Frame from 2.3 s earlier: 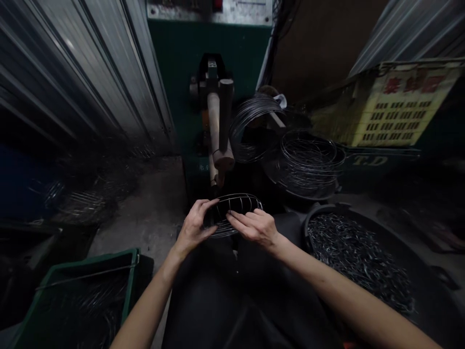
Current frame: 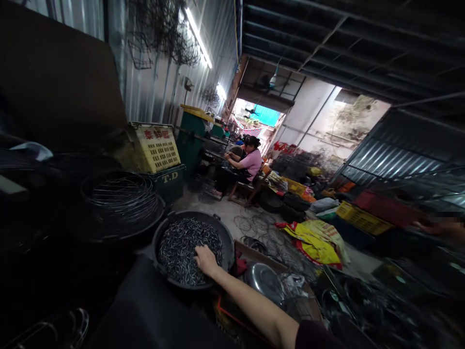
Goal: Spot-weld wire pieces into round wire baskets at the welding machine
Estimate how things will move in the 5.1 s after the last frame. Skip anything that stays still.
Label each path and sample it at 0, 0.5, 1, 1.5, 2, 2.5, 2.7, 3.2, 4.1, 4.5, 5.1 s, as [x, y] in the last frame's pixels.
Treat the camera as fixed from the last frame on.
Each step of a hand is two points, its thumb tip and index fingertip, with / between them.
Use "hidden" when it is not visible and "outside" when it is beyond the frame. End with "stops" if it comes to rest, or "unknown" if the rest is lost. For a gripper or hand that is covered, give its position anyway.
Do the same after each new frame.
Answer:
short bent wire piece: hidden [116, 331] outside outside outside outside outside outside outside outside outside
right hand: [196, 259]/[194, 257] [119, 329]/[109, 334] outside outside outside outside outside outside outside outside outside

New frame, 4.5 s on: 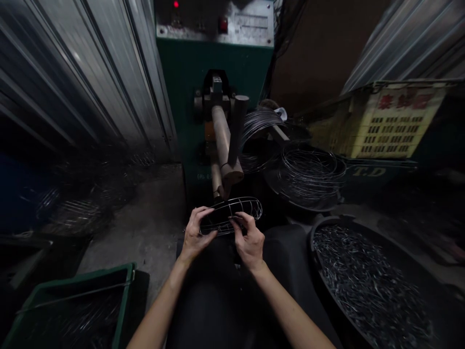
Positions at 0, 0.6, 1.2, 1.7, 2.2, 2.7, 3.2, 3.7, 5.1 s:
round wire basket: [230, 216] [226, 211] [226, 210] [232, 223] [239, 236] [241, 239] [243, 237] [240, 240] [228, 217]
short bent wire piece: hidden hidden hidden hidden hidden [346, 267] [274, 254] [240, 227] [228, 210]
left hand: [215, 227]/[212, 211] [212, 221]/[209, 206] [210, 221]/[206, 200] [217, 233]/[203, 209] [222, 241]/[211, 219] [225, 239]/[216, 215] [231, 241]/[231, 219] [228, 245]/[229, 222] [215, 226]/[216, 207]
right hand: [234, 221]/[235, 214] [230, 215]/[232, 209] [239, 221]/[240, 207] [348, 273]/[342, 256] [338, 293]/[338, 292] [342, 269]/[343, 264] [279, 260]/[274, 253] [247, 242]/[237, 236] [237, 224]/[228, 220]

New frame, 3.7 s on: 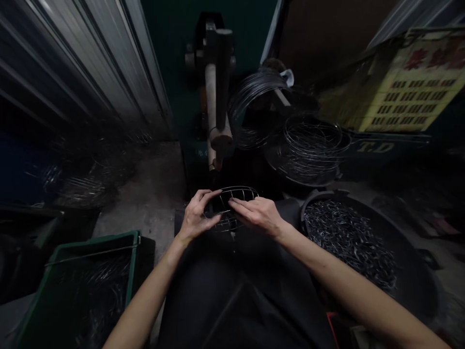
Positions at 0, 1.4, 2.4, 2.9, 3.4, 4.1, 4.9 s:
round wire basket: [231, 208] [220, 187] [214, 181] [221, 189] [228, 199] [224, 200] [222, 195]
short bent wire piece: [232, 197] [220, 181] hidden hidden hidden hidden hidden
short bent wire piece: hidden hidden hidden hidden [280, 222] [224, 189] [222, 186]
left hand: [219, 212]/[220, 192] [208, 197]/[208, 178] [195, 195]/[187, 175] unknown
right hand: [237, 210]/[228, 205] [229, 194]/[219, 190] [295, 214]/[294, 210] [336, 248]/[339, 246] [282, 226]/[279, 219] [233, 200]/[222, 198] [230, 197]/[222, 196]

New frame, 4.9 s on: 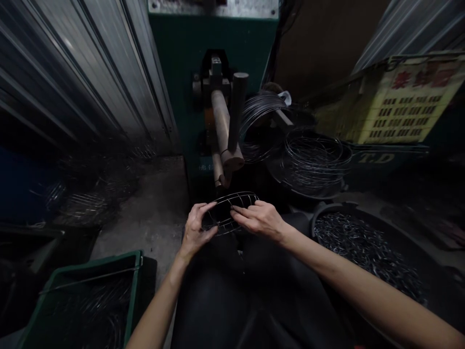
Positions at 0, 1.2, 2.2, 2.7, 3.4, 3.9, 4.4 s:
round wire basket: [232, 212] [232, 205] [227, 197] [238, 213] [236, 212] [244, 217] [246, 224]
short bent wire piece: [231, 204] [230, 198] [227, 192] hidden hidden hidden hidden
short bent wire piece: hidden hidden hidden hidden hidden [288, 242] [244, 212]
left hand: [214, 223]/[214, 204] [215, 216]/[214, 197] [210, 208]/[207, 189] [221, 222]/[216, 202] [221, 221]/[209, 198] [228, 223]/[226, 202] [230, 229]/[232, 206]
right hand: [240, 215]/[232, 214] [239, 210]/[230, 209] [237, 207]/[227, 204] [333, 277]/[330, 273] [361, 267]/[357, 258] [292, 249]/[287, 239] [252, 224]/[243, 219]

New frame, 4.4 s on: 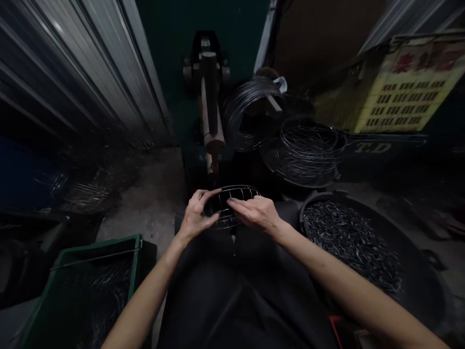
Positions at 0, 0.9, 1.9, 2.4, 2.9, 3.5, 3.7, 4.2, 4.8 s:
round wire basket: [232, 207] [219, 188] [213, 188] [216, 190] [229, 207] [230, 209] [229, 208] [226, 205] [223, 201]
short bent wire piece: [230, 196] [217, 180] hidden hidden hidden hidden hidden hidden hidden
short bent wire piece: hidden hidden hidden hidden [282, 232] [234, 196] [231, 197] [227, 197] [221, 193]
left hand: [218, 211]/[220, 190] [208, 196]/[207, 177] [199, 202]/[182, 184] [199, 203]/[186, 184] [212, 213]/[214, 195] [216, 213]/[221, 194] [215, 212]/[219, 193] [212, 211]/[216, 193] [208, 208]/[210, 190]
right hand: [237, 206]/[229, 202] [226, 193]/[215, 189] [317, 256]/[314, 252] [337, 252]/[335, 258] [282, 233]/[282, 229] [234, 209]/[228, 202] [232, 209]/[227, 204] [233, 205]/[228, 203] [228, 204]/[221, 201]

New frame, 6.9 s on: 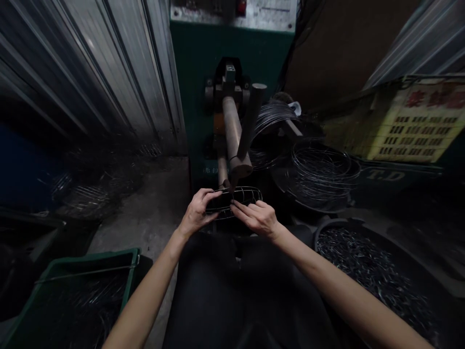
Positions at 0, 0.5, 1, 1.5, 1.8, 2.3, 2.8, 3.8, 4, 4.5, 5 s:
round wire basket: [232, 204] [229, 207] [234, 204] [242, 222] [242, 223] [246, 226] [241, 219] [232, 207] [231, 204] [229, 202] [240, 220]
short bent wire piece: hidden hidden hidden [305, 269] [305, 265] [247, 216] [239, 210] [232, 198] [231, 197] hidden hidden
left hand: [216, 211]/[221, 193] [210, 211]/[205, 186] [214, 215]/[211, 195] [222, 229]/[222, 206] [223, 229]/[223, 208] [226, 231]/[233, 212] [220, 225]/[222, 204] [214, 214]/[214, 193] [212, 211]/[212, 190] [210, 214]/[198, 191] [221, 227]/[212, 205]
right hand: [239, 210]/[232, 207] [260, 226]/[248, 217] [335, 299]/[332, 296] [319, 274]/[315, 270] [315, 273]/[312, 273] [249, 232]/[242, 224] [246, 225]/[235, 223] [239, 213]/[228, 211] [238, 210]/[229, 208] [311, 238]/[306, 229] [340, 290]/[341, 294]

